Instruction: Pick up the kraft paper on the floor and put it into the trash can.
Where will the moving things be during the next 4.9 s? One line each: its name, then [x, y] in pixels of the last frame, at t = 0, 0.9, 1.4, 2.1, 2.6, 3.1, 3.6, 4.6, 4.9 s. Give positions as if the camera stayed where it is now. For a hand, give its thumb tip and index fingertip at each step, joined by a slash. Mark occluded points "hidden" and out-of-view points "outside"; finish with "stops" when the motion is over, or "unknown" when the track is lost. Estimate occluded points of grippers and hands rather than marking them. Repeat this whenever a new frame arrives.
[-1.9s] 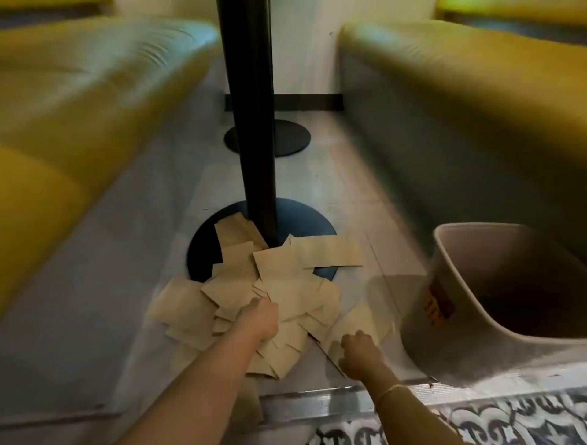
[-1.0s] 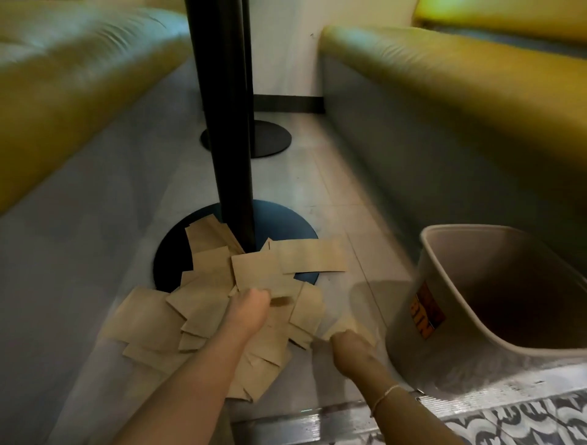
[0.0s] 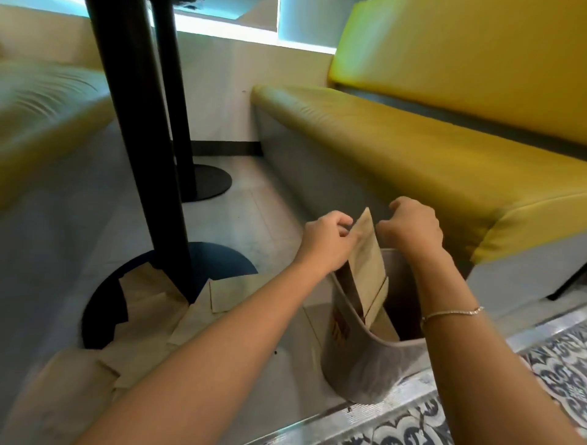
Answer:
kraft paper bag: hidden [204, 331] [250, 316] [290, 240] [395, 292] [386, 317] hidden hidden hidden
kraft paper bag: hidden [241, 346] [237, 324] [259, 248] [323, 225] [400, 255] [386, 307] stops
left hand: [360, 226]/[353, 219] [229, 373]/[249, 336] [242, 315]/[241, 309] [231, 209]/[233, 224] [302, 200]/[294, 188] [331, 229]/[323, 217] [224, 319]/[222, 308] [231, 318]/[227, 316] [226, 318]/[226, 313]
right hand: [380, 221]/[390, 206] [271, 370]/[271, 360] [261, 331]/[263, 307] [341, 199]/[327, 198] [387, 222]/[403, 196] [405, 211]/[398, 201] [275, 266]/[271, 261] [266, 330]/[262, 323] [257, 332]/[254, 325]

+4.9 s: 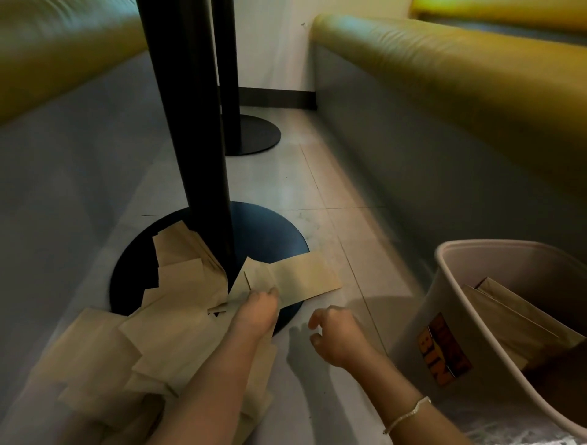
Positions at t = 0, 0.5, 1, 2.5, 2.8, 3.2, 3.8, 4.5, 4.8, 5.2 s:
kraft paper bag: [295, 279] [303, 280] [327, 306] [583, 333] [583, 333] hidden hidden hidden hidden hidden
kraft paper bag: hidden [248, 365] [241, 374] [529, 346] [529, 346] [529, 346] [529, 346] [529, 346] hidden hidden
kraft paper bag: hidden hidden hidden hidden hidden [240, 382] [255, 351] [457, 188] [545, 312] [539, 331]
kraft paper bag: hidden hidden hidden hidden hidden [199, 351] [215, 336] [227, 243] [413, 201] [511, 243]
left hand: [271, 300]/[271, 292] [260, 304]/[268, 312] [261, 358]/[247, 324] [560, 260]/[492, 209] [342, 251]/[320, 237] [192, 366]/[156, 346] [174, 317]/[170, 328] [205, 210]/[193, 194] [376, 137]/[373, 117] [519, 180]/[515, 164]
right hand: [312, 327]/[307, 316] [320, 308]/[344, 281] [350, 290]/[350, 270] [537, 182]/[542, 164] [353, 203]/[354, 187] [258, 366]/[267, 359] [286, 335]/[283, 335] outside/[563, 89] outside [571, 276]/[564, 269]

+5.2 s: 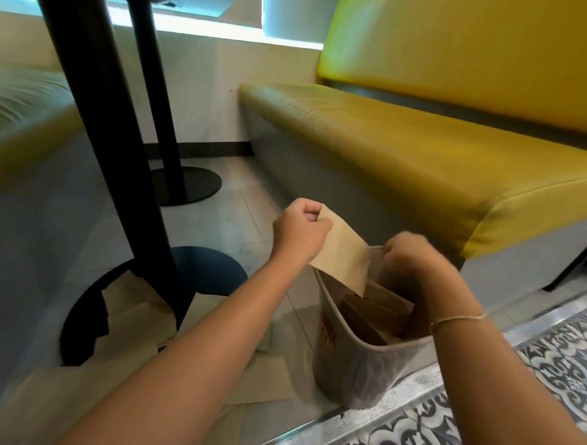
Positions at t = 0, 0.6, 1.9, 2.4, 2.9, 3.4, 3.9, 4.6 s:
kraft paper bag: [342, 250] [360, 303] [360, 303] [360, 303] [360, 303] [360, 303] hidden hidden
kraft paper bag: [257, 381] [257, 381] [240, 346] [252, 348] [249, 348] [387, 266] [382, 314] [382, 314]
kraft paper bag: [234, 334] [234, 334] [247, 330] [225, 342] [228, 307] [286, 204] [354, 256] [374, 313]
left hand: [324, 215]/[321, 207] [231, 304]/[232, 305] [205, 338]/[210, 337] [248, 338]/[233, 326] [227, 306]/[228, 306] [263, 199]/[265, 191] [339, 231]/[339, 225] [195, 346]/[192, 345]
right hand: [383, 264]/[384, 261] [262, 272]/[264, 262] [259, 343]/[260, 343] [267, 325]/[270, 329] [260, 309]/[262, 309] [411, 229]/[403, 235] [393, 255]/[405, 253] [240, 326]/[242, 318]

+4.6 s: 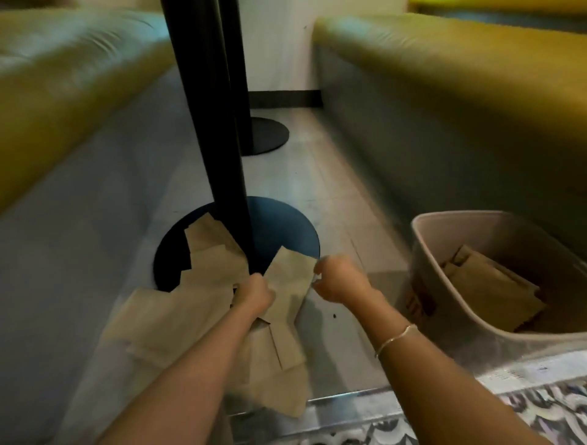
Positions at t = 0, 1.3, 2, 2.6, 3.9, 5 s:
kraft paper bag: [289, 283] [491, 158] [503, 287] hidden hidden hidden
kraft paper bag: [271, 335] [353, 153] [496, 295] hidden hidden hidden
kraft paper bag: [275, 385] [275, 385] [268, 378] [265, 374] [277, 275] [519, 293]
kraft paper bag: hidden hidden hidden [162, 324] [172, 326] [510, 124]
left hand: [268, 293]/[264, 291] [330, 127]/[326, 114] [453, 197]/[435, 184] [213, 342]/[179, 328] [191, 336]/[191, 335] [427, 80]/[432, 80]
right hand: [317, 280]/[317, 272] [548, 116]/[523, 100] [454, 173]/[460, 162] [279, 388]/[299, 350] [308, 260]/[302, 254] [548, 135]/[525, 160]

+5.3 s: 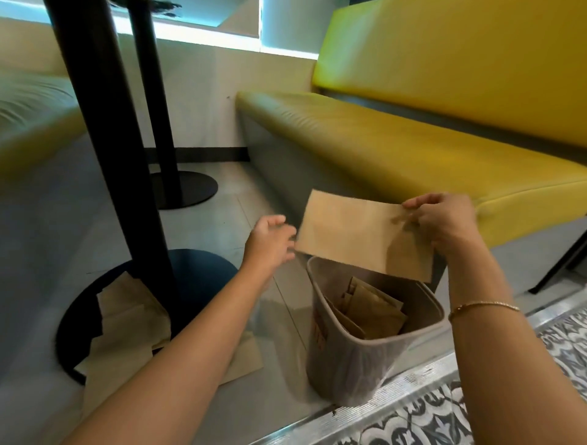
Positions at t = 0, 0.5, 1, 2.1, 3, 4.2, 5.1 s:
kraft paper bag: [365, 236] [366, 304] [359, 301] [343, 301] [343, 301] hidden hidden
kraft paper bag: [240, 358] [240, 358] [240, 358] [223, 366] [298, 227] [371, 309] [371, 309]
kraft paper bag: hidden hidden hidden [210, 382] [211, 290] [330, 238] [343, 243]
left hand: [291, 224]/[285, 216] [249, 299]/[249, 296] [239, 302]/[237, 302] [198, 364]/[197, 355] [190, 283]/[188, 275] [310, 207]/[302, 197] [320, 216]/[320, 212]
right hand: [412, 216]/[404, 208] [357, 271]/[356, 266] [349, 268]/[348, 261] [245, 362]/[249, 350] [324, 194]/[319, 188] [361, 240]/[377, 235] [354, 249]/[372, 219]

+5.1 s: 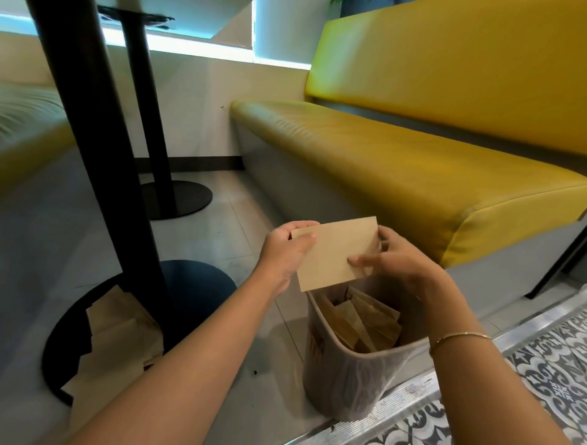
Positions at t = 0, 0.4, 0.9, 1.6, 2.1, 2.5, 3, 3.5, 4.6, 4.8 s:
kraft paper bag: [337, 253] [380, 277] hidden hidden hidden hidden hidden hidden hidden hidden
kraft paper bag: hidden hidden hidden outside outside [184, 379] [247, 271] [373, 251] [379, 252] [370, 313]
kraft paper bag: hidden hidden hidden hidden outside outside outside outside [365, 328] [365, 328]
left hand: [313, 227]/[313, 222] [304, 264]/[297, 250] [147, 381]/[132, 374] [116, 444]/[106, 414] [134, 430]/[111, 428] [155, 405]/[144, 386] outside/[136, 431] outside/[142, 411] [306, 263]/[292, 237] [243, 359]/[239, 337]
right hand: [348, 260]/[366, 228] [389, 252]/[388, 237] [253, 273]/[257, 252] [207, 383]/[206, 366] [199, 411]/[203, 381] [215, 356]/[208, 346] [275, 259]/[268, 241] [408, 232]/[398, 220] [402, 229]/[393, 217] [363, 274]/[361, 262]

